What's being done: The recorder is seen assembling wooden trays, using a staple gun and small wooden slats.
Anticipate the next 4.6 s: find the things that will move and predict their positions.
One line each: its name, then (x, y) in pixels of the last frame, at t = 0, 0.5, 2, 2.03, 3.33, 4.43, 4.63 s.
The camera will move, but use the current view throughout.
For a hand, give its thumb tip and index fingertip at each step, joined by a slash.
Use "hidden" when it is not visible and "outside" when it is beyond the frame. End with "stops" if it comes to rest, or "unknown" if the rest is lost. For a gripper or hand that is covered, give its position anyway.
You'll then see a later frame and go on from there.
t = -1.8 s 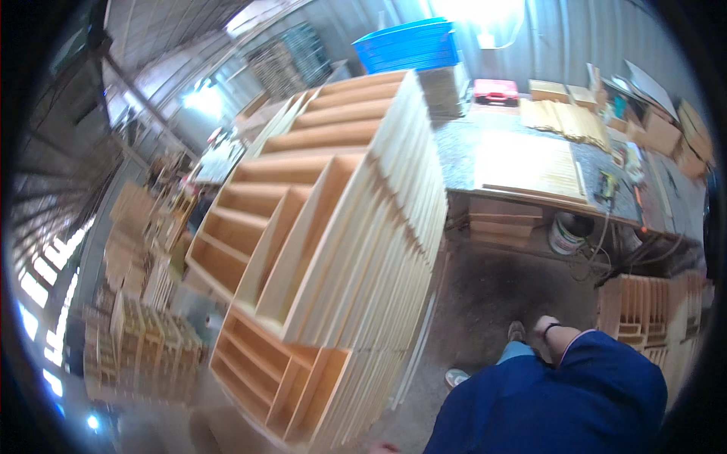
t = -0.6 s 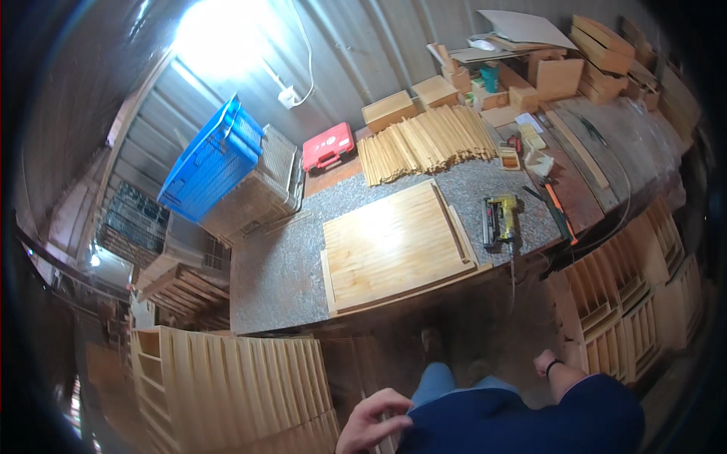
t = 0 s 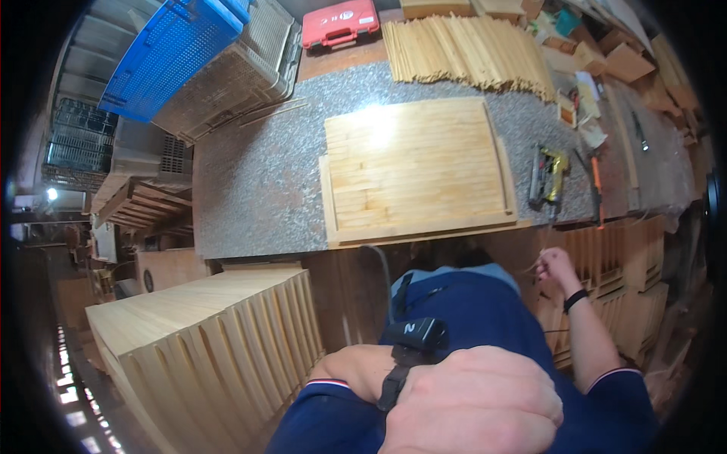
left hand: outside (679, 204)/(669, 268) outside outside (513, 278)/(506, 273) (631, 281)/(625, 273) (628, 285)/(623, 276)
right hand: (544, 251)/(542, 259) (533, 252)/(536, 260) (546, 234)/(548, 239) (546, 234)/(548, 238) (529, 329)/(524, 332) (641, 314)/(637, 314) (637, 312)/(635, 312)

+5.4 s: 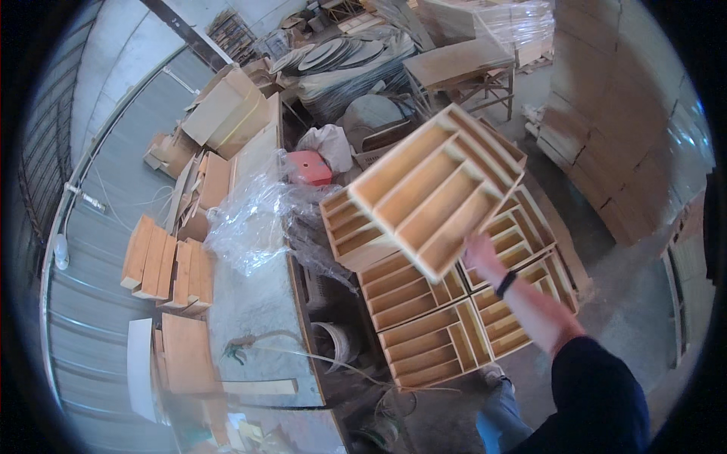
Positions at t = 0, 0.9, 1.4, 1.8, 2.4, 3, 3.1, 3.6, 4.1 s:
wooden divided cutlery tray: (436, 191) outside outside outside outside stops
left hand: outside/(417, 451) outside outside outside outside outside outside outside outside
right hand: (469, 245)/(472, 247) outside outside outside outside outside outside outside outside

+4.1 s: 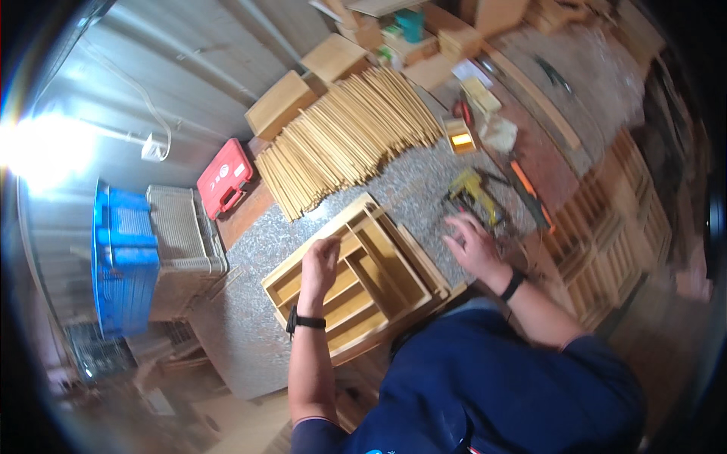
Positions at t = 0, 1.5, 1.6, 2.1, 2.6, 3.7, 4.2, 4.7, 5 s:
yellow pneumatic staple gun: (473, 199) (473, 199) (473, 199) (470, 204) (458, 253) (459, 289) (462, 264) (461, 242) (461, 241)
thin wooden slat: (348, 224) (391, 249) (396, 251) stops
left hand: (337, 246)/(338, 242) (369, 221)/(364, 210) (398, 251)/(400, 236) (412, 280)/(414, 277) (411, 285)/(414, 281) (411, 284)/(412, 282) (408, 286)/(412, 282) (400, 280)/(406, 269) (387, 261)/(391, 249)
right hand: (449, 239)/(449, 223) (415, 290)/(421, 286) (417, 290)/(422, 288) (481, 210)/(490, 196) (452, 247)/(457, 250) (454, 283)/(459, 287) (460, 253)/(458, 262) (461, 231)/(460, 240) (461, 232)/(461, 242)

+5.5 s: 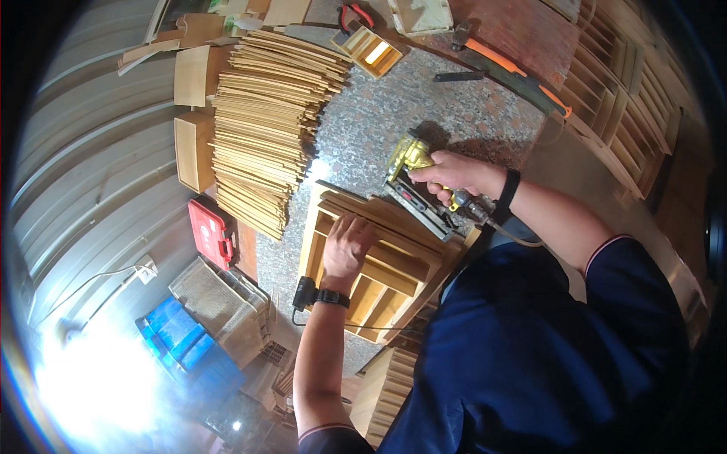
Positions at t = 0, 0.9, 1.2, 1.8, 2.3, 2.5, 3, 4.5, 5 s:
wooden divided cutlery tray: (366, 266) (366, 266) (366, 266) (366, 266) (366, 266) (366, 266) (366, 266) (340, 274) (364, 255)
yellow pneumatic staple gun: (423, 185) (357, 185) (360, 186) (385, 195) (393, 198) (402, 203) (445, 226) (444, 171) (444, 171)
left hand: (374, 237)/(372, 232) (371, 241)/(375, 233) (374, 236)/(373, 233) (376, 238)/(360, 221) (373, 236)/(349, 207) (374, 235)/(350, 209) (372, 234)/(351, 211) (315, 322)/(319, 328) (343, 308)/(347, 314)
right hand: (411, 177)/(421, 183) (344, 181)/(360, 179) (348, 184)/(362, 183) (373, 194)/(388, 193) (381, 200)/(395, 198) (390, 205)/(403, 205) (437, 227)/(450, 227) (393, 256)/(401, 242) (422, 243)/(419, 239)

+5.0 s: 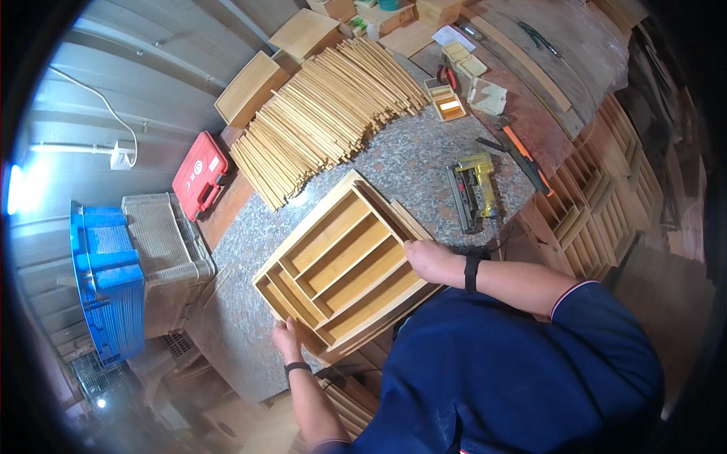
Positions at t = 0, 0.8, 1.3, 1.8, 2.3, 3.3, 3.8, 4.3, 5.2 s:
yellow pneumatic staple gun: (473, 191) (473, 191) (473, 191) (473, 191) (473, 191) (473, 191) (473, 191) (465, 184) (464, 260)
thin wooden slat: hidden hidden hidden (365, 72) (388, 213) (391, 229) stops
left hand: (290, 317)/(290, 326) (288, 316)/(280, 317) (329, 223)/(323, 220) (345, 235)/(340, 231) (349, 169)/(329, 161) (367, 192)/(362, 191) (414, 262)/(418, 255) stops
right hand: (419, 258)/(416, 255) (391, 97)/(391, 98) (381, 101)/(381, 103) (382, 103)/(382, 104) (425, 246)/(427, 241) (425, 280)/(427, 266) (435, 265)/(440, 256) (469, 183)/(480, 178) (457, 253)/(462, 259)

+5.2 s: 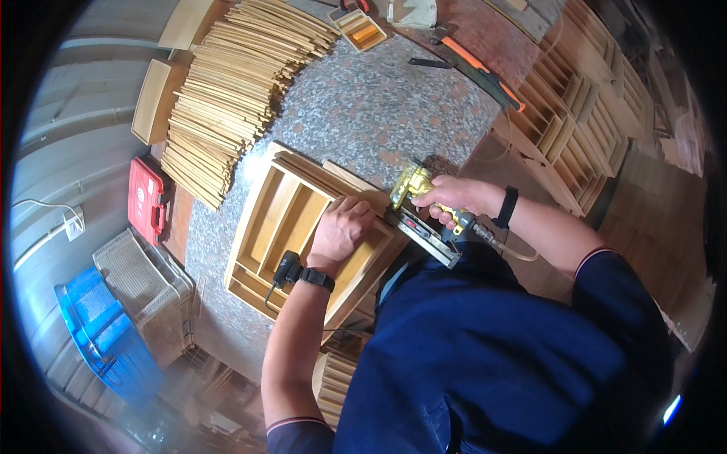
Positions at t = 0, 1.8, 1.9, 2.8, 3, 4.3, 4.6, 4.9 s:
wooden divided cutlery tray: (307, 241) (307, 241) (307, 241) (306, 232) (304, 228) (450, 403) (469, 439) outside
yellow pneumatic staple gun: (424, 212) (391, 191) (396, 192) (407, 115) stops
left hand: (367, 227)/(371, 217) (277, 173)/(280, 163) (277, 173)/(280, 162) (283, 299)/(283, 302) (285, 293)/(286, 293) (492, 415)/(489, 417) (521, 440)/(521, 439) (513, 453)/outside
right hand: (416, 203)/(424, 208) (377, 188)/(390, 190) (384, 193)/(396, 195) (373, 164)/(375, 141) (357, 185)/(356, 168) (454, 392)/(431, 400) (482, 435)/(459, 440) outside

